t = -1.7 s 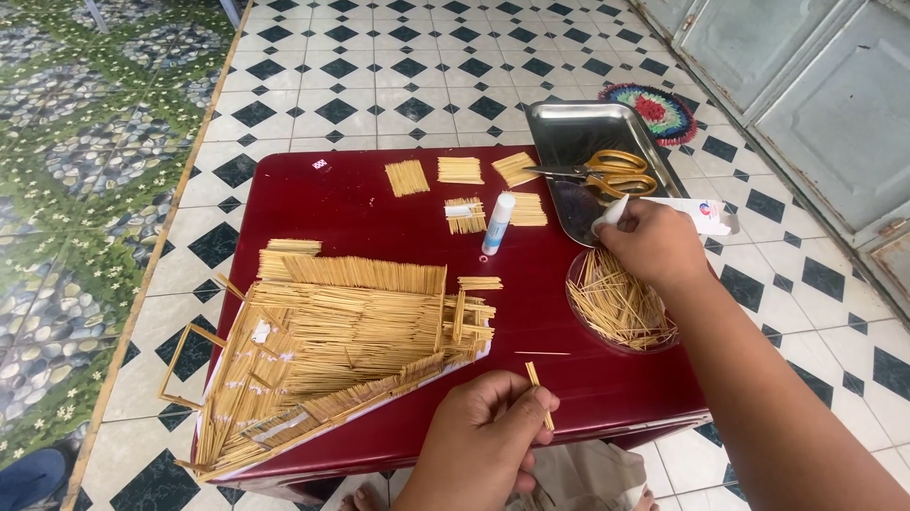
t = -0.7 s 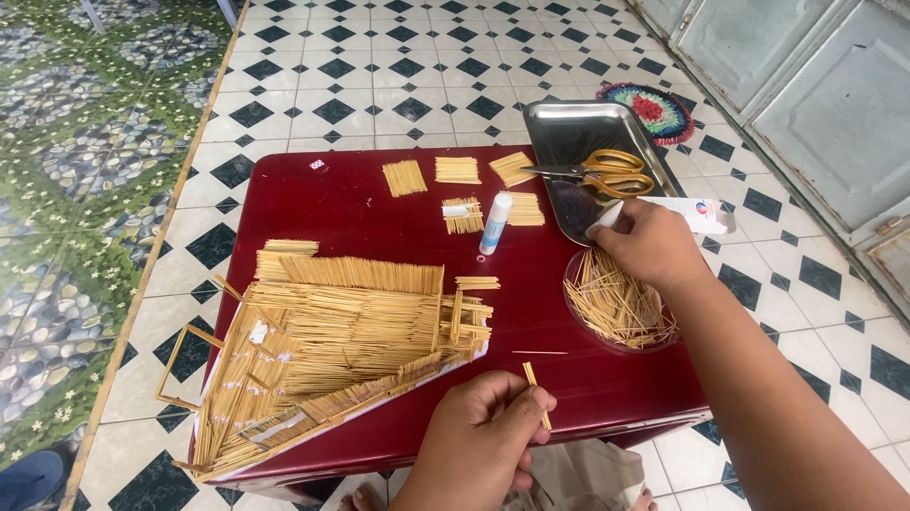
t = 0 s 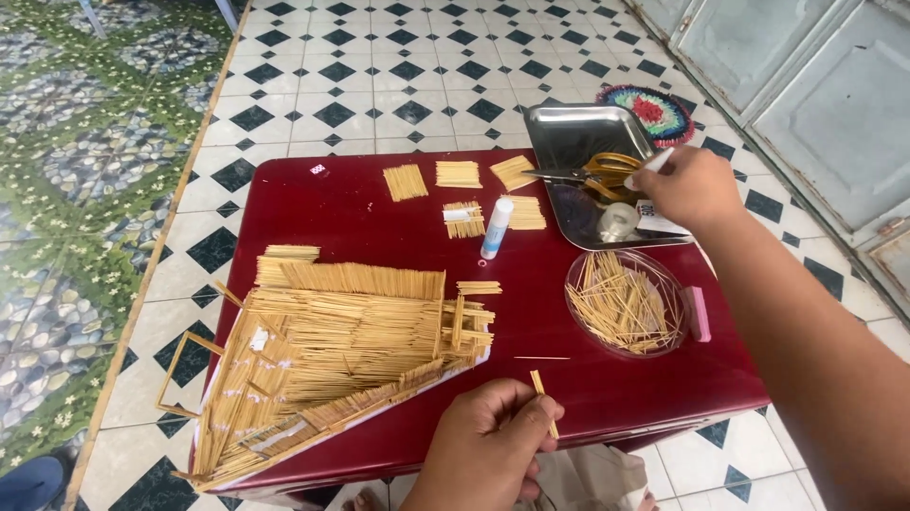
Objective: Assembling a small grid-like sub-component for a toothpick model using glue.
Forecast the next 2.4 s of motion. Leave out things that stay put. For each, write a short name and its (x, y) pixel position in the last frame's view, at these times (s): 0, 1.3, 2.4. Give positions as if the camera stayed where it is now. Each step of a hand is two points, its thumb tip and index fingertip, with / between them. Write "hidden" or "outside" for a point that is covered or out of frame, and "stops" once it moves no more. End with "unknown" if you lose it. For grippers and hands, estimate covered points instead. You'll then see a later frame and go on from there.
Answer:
small white glue bottle: (653, 166) (614, 172) (609, 186)
right hand: (638, 184)/(655, 188) (638, 185)/(630, 182) (606, 228)/(583, 221)

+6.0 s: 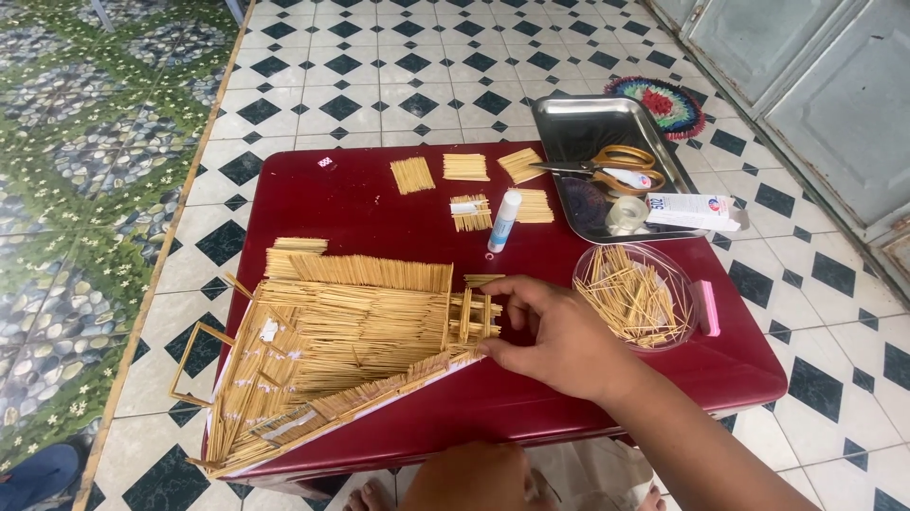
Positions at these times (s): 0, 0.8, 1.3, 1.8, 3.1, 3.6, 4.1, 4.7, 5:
thin toothpick bundle: (486, 317) (506, 342) (508, 349) (496, 308) (485, 315) (509, 341) (538, 391) (559, 411) (553, 413)
thin toothpick bundle: (466, 314) (466, 314) (466, 314) (466, 314) (466, 314) (466, 314) (466, 314) (464, 311) (529, 255)
left hand: (534, 508)/(515, 500) (502, 345)/(516, 365) (508, 359)/(513, 384) (530, 388)/(515, 383) (564, 438)/(538, 423) (490, 338)/(516, 359) (544, 390)/(547, 402) (566, 410)/(569, 422) (561, 411)/(559, 428)
right hand: (490, 352)/(488, 296) (524, 390)/(493, 312) (528, 402)/(498, 324) (500, 345)/(494, 292) (487, 350)/(486, 302) (525, 386)/(501, 320) (496, 332)/(496, 280) (472, 352)/(475, 293) (557, 253)/(508, 263)

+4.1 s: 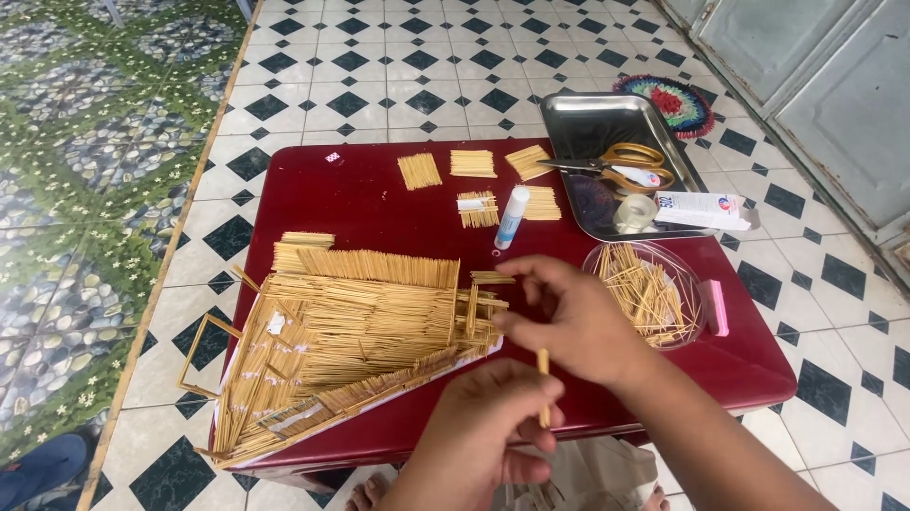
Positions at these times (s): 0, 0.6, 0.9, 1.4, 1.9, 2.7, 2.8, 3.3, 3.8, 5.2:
thin toothpick bundle: (543, 386) (564, 407) (558, 408) (569, 424) (549, 404) (493, 414) (498, 421) (511, 435) (438, 357) (442, 356)
thin toothpick bundle: (472, 309) (470, 306) (536, 250) (521, 271) (576, 235) (561, 382) (561, 383) (559, 388) (513, 350) (480, 320)
left hand: (549, 385)/(552, 398) (571, 405)/(574, 418) (566, 407)/(564, 424) (575, 431)/(575, 445) (554, 420)/(566, 422) (516, 386)/(513, 379) (517, 382)/(514, 380) (529, 391)/(520, 390) (492, 364)/(487, 320) (482, 355)/(481, 350)
right hand: (501, 327)/(502, 275) (477, 347)/(481, 288) (564, 249)/(515, 259) (523, 302)/(520, 261) (614, 247)/(538, 238) (596, 390)/(523, 373) (594, 393)/(522, 374) (598, 402)/(517, 369) (537, 402)/(499, 319) (502, 376)/(481, 291)

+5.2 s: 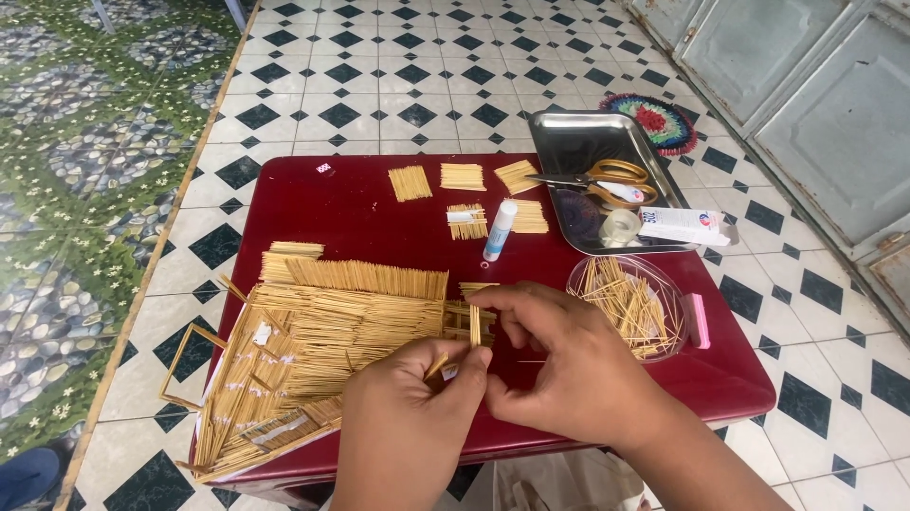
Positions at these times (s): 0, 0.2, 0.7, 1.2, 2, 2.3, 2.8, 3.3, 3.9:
thin toothpick bundle: (437, 365) (436, 365) (433, 361) (376, 347) (385, 347) (393, 347) (393, 348) (415, 337) (468, 335)
thin toothpick bundle: (475, 329) (474, 330) (471, 328) (468, 315) stops
left hand: (476, 364)/(475, 360) (469, 365)/(475, 362) (470, 360)/(487, 366) (427, 326)/(441, 307) (435, 325)/(451, 312) (439, 335)/(458, 316) (437, 334)/(457, 317) (435, 324)/(472, 316) (472, 345)/(494, 335)
right hand: (496, 386)/(476, 301) (496, 388)/(473, 302) (488, 387)/(473, 302) (474, 354)/(473, 297) (471, 357)/(468, 291) (470, 356)/(468, 294) (469, 360)/(471, 296) (480, 344)/(481, 278) (493, 398)/(487, 308)

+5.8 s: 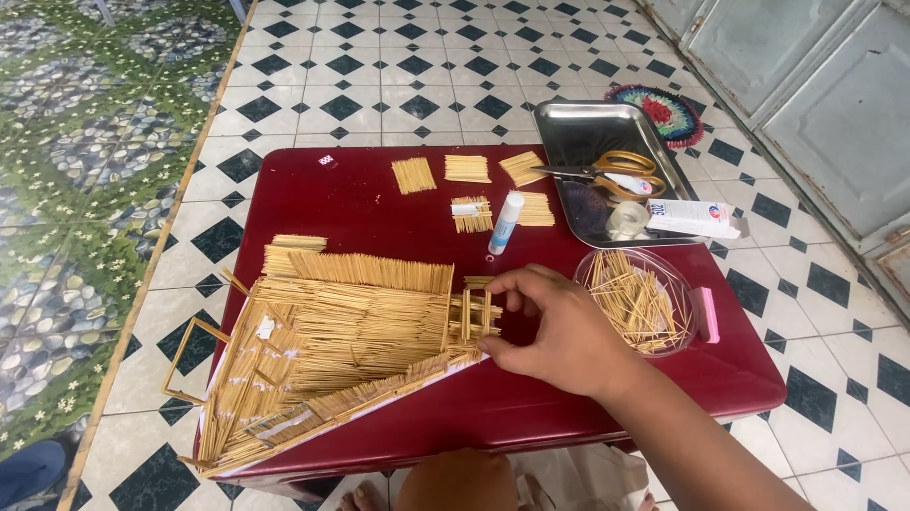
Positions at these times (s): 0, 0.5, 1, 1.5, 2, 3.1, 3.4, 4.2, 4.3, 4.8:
thin toothpick bundle: (486, 286) (486, 286) (486, 286) (486, 286) (485, 284) (514, 261) (525, 264) (496, 344) (501, 350) (516, 361)
right hand: (490, 351)/(494, 296) (491, 354)/(494, 300) (492, 351)/(493, 289) (553, 332)/(544, 315) (507, 288)/(504, 272) (537, 276)/(528, 278) (554, 288)/(542, 293) (530, 344)/(507, 346) (531, 344)/(507, 344) (540, 341)/(515, 334)

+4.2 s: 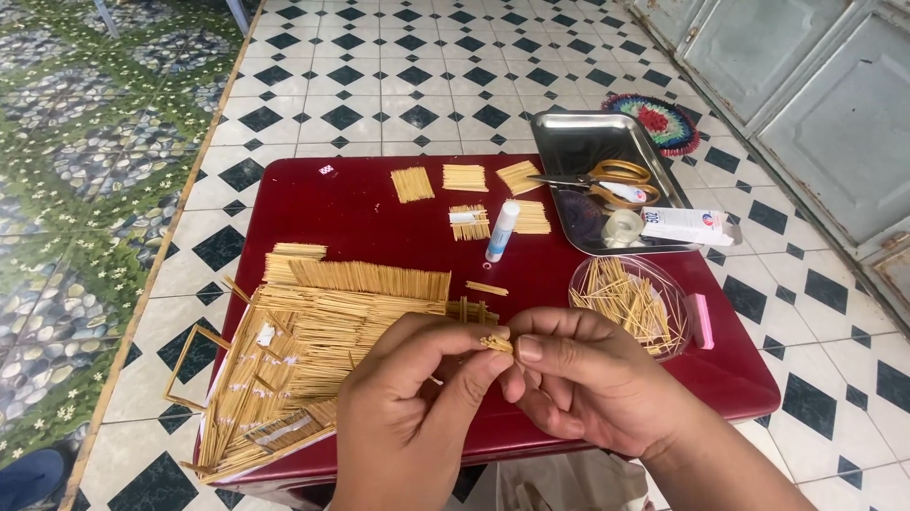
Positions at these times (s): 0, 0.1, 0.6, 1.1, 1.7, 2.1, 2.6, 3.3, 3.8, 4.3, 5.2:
thin toothpick bundle: (496, 343) (501, 349) (515, 360) (518, 354) (496, 337) (499, 345) (493, 298) (475, 306) (475, 307) (476, 307) hidden
left hand: (500, 364)/(495, 346) (502, 365)/(501, 346) (507, 374)/(515, 345) (506, 369)/(514, 341) (493, 360)/(490, 326) (492, 361)/(496, 333) (447, 332)/(422, 278) (440, 337)/(443, 297) (442, 335)/(447, 303) (440, 335)/(448, 304) (476, 341)/(475, 314)
right hand: (530, 346)/(508, 349) (531, 347)/(508, 347) (540, 343)/(516, 337) (534, 350)/(517, 341) (538, 340)/(512, 318) (536, 338)/(527, 349) (526, 306)/(519, 307) (506, 313)/(501, 313) (506, 315)/(500, 314) (525, 299)/(517, 293) (523, 323)/(514, 328)

